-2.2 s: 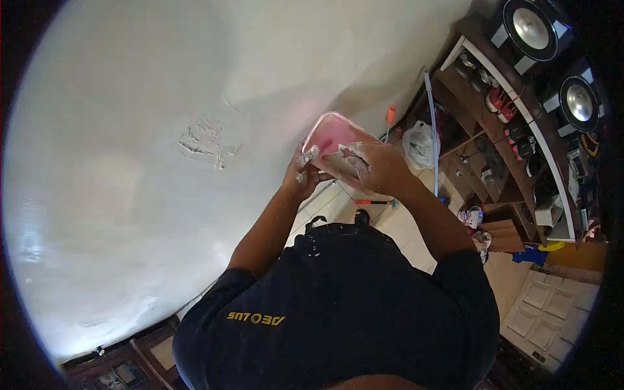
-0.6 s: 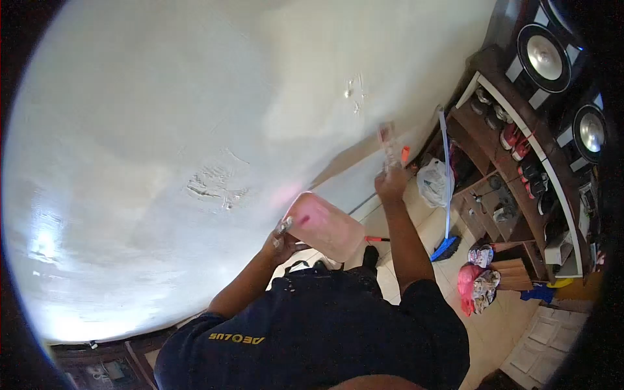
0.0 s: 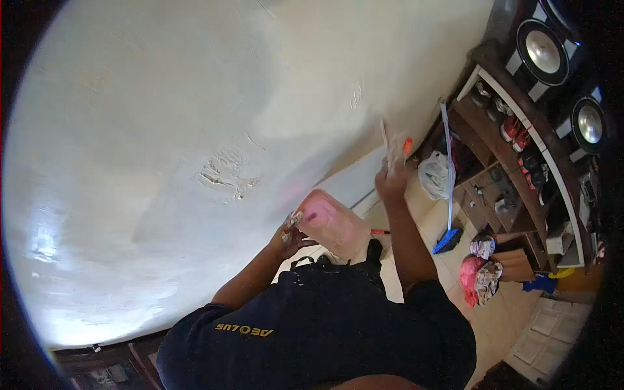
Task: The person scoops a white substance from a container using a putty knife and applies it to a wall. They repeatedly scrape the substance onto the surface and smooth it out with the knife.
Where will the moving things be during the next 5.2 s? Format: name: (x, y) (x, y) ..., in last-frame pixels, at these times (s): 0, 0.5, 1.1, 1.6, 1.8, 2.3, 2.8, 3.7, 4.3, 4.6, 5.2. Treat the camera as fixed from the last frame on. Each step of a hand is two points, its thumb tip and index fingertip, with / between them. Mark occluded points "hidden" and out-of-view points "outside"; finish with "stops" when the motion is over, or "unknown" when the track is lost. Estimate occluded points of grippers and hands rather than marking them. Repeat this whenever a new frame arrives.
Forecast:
pink plastic container: (332, 224) (328, 226) (316, 229) (299, 252) (301, 255) (289, 268) (275, 267) (267, 270) (263, 270) stops
red putty knife: (389, 142) (365, 156) (359, 168) (253, 181) (266, 189) (279, 193) (286, 213) (225, 159) (257, 213) (205, 183) (267, 216)
left hand: (297, 215)/(308, 209) (294, 217)/(305, 210) (280, 221)/(296, 217) (271, 240)/(285, 232) (269, 250)/(282, 241) (253, 270)/(273, 263) (242, 266)/(260, 260) (234, 265)/(253, 260) (231, 265)/(250, 260) stops
right hand: (381, 159)/(386, 144) (367, 171)/(368, 156) (357, 193)/(359, 177) (259, 212)/(246, 196) (278, 226)/(268, 210) (306, 202)/(298, 193) (306, 218)/(304, 213) (249, 177)/(249, 163) (272, 203)/(275, 205) (223, 190)/(231, 173) (285, 222)/(284, 214)

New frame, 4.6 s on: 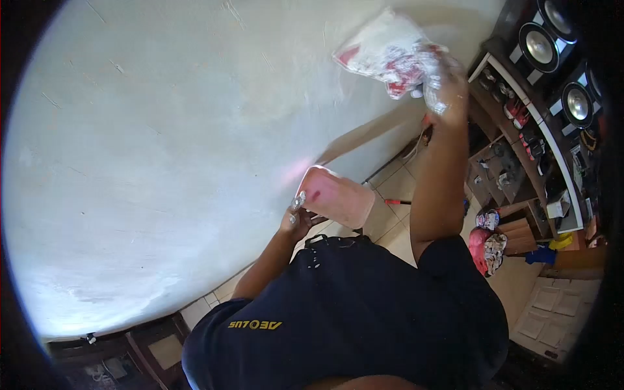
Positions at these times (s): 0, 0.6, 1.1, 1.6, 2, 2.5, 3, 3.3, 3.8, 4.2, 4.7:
red putty knife: (385, 53) (354, 137) (374, 52) (404, 79) (360, 120) (347, 98) (362, 22) (327, 146) (340, 50) (363, 153) (368, 150)
right hand: (423, 50)/(411, 49) (376, 138)/(368, 136) (374, 87)/(379, 67) (395, 107)/(404, 99) (357, 149)/(360, 146) (343, 141)/(345, 137) (364, 93)/(373, 86) (333, 179)/(336, 177) (342, 98)/(344, 93) (371, 166)/(369, 165) (394, 153)/(383, 152)

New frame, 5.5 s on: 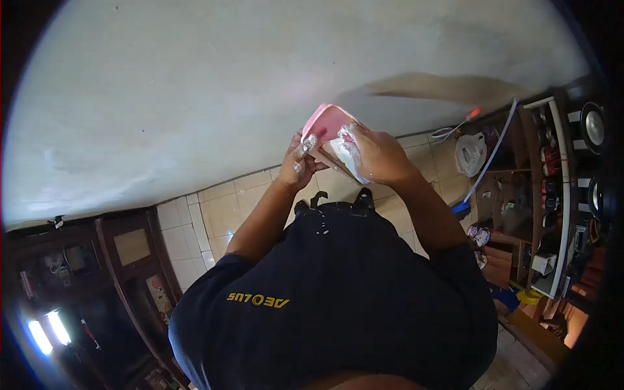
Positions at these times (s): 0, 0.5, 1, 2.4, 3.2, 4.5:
pink plastic container: (335, 139) (337, 147) (337, 159) (334, 142) (332, 140) (331, 154)
red putty knife: (347, 153) (392, 122) (332, 133) (345, 137) (343, 142) (343, 158)
left hand: (309, 139)/(316, 127) (306, 140)/(306, 134) (306, 143)/(306, 134) (301, 144)/(317, 133) (301, 152)/(304, 138) (302, 155)/(313, 143)
right hand: (360, 148)/(355, 135) (402, 110)/(399, 98) (343, 133)/(342, 126) (360, 134)/(354, 121) (350, 154)/(340, 138) (354, 156)/(346, 139)

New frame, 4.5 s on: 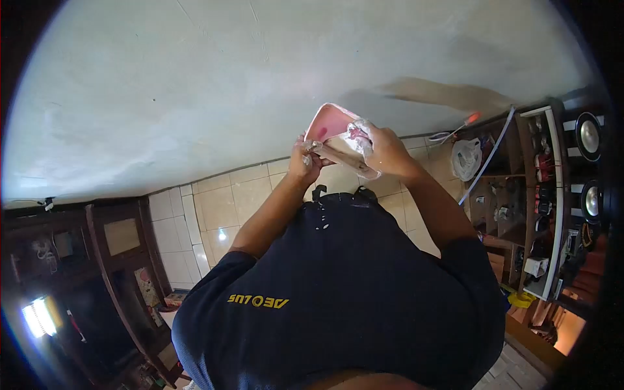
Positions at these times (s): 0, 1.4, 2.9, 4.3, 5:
pink plastic container: (340, 139) (341, 139) (352, 134) (353, 139) (354, 142)
red putty knife: (354, 142) (381, 152) (452, 5) (449, 30) (451, 48)
right hand: (364, 141)/(357, 124) (394, 176)/(389, 170) (468, 36)/(460, 30) (457, 44)/(450, 38) (458, 60)/(447, 55)

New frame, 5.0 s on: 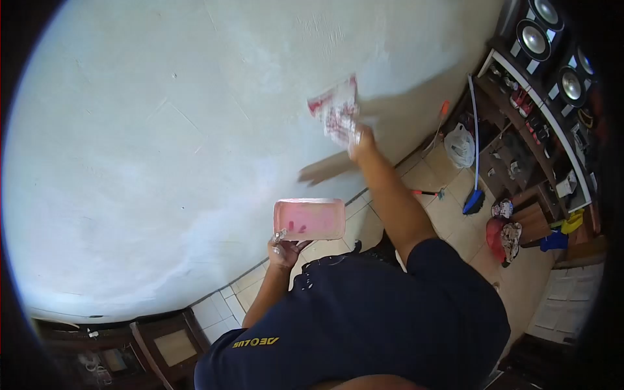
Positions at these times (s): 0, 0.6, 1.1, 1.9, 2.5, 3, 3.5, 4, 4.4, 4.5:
red putty knife: (336, 107) (313, 70) (356, 51) (350, 87) (365, 82) (393, 57) (402, 90) (367, 156) (311, 230) (322, 231)
left hand: (283, 232)/(292, 219) (285, 228)/(296, 214) (282, 224)/(298, 217) (276, 224)/(296, 219) (274, 222)/(295, 218) (276, 223)/(296, 218) (277, 223)/(298, 219) (283, 218)/(303, 216) (286, 215)/(303, 213) (287, 214)/(305, 210)
right hand: (344, 115)/(339, 113) (331, 86)/(325, 80) (391, 84)/(373, 69) (364, 109)/(356, 104) (375, 96)/(368, 95) (401, 86)/(392, 81) (411, 112)/(403, 102) (382, 167)/(380, 157) (326, 244)/(329, 227) (331, 246)/(336, 229)

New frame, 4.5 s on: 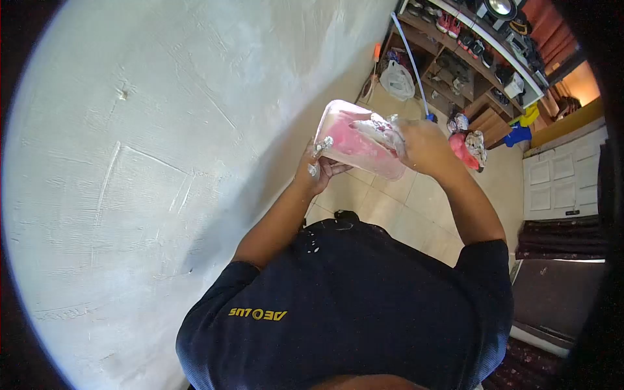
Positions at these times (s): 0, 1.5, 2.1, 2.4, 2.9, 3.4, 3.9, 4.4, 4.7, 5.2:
pink plastic container: (360, 139) (343, 152) (346, 153) (347, 144) (352, 134) (352, 147) (353, 142) (350, 141) (350, 141) (355, 145)
red putty knife: (380, 133) (350, 154) (357, 155) (379, 123) (376, 84) (365, 54) (347, 66) (343, 62) (375, 24) (360, 57)
left hand: (321, 139)/(334, 133) (319, 147)/(329, 142) (319, 147)/(331, 145) (322, 144)/(335, 141) (323, 138)/(336, 131) (323, 150)/(334, 145) stops
right hand: (398, 144)/(397, 124) (361, 161)/(360, 149) (370, 146)/(368, 142) (391, 126)/(387, 119) (394, 96)/(378, 87) (368, 71)/(367, 59) (356, 75)/(356, 64) (349, 80)/(350, 72) (368, 40)/(370, 21) (358, 72)/(362, 59)

